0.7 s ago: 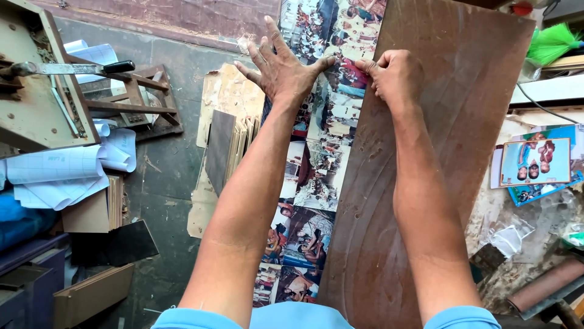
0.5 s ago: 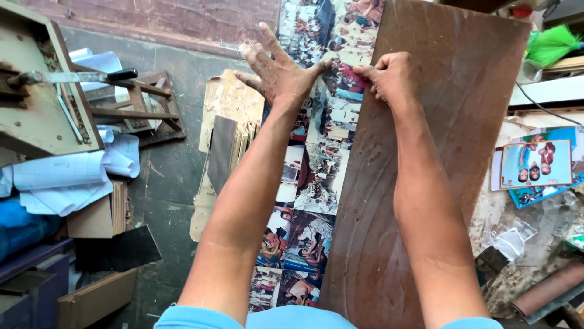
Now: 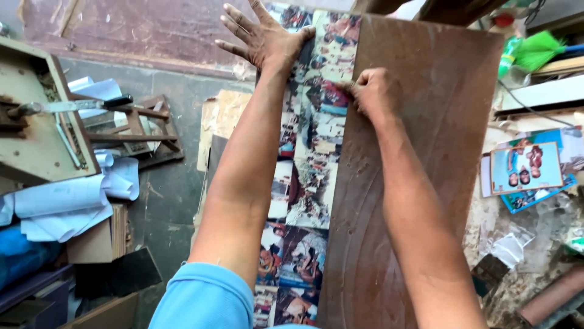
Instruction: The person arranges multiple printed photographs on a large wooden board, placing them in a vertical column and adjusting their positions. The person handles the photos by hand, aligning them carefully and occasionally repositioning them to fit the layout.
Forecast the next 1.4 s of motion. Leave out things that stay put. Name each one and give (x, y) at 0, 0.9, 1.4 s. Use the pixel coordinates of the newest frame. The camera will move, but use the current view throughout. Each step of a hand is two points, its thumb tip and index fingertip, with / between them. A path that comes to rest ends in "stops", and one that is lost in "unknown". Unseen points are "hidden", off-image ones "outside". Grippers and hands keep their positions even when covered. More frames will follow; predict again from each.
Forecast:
left hand: (312, 29)/outside (325, 82)/(332, 56) (335, 1)/outside
right hand: (336, 85)/(355, 94) (341, 69)/(349, 74) (337, 70)/(348, 82)

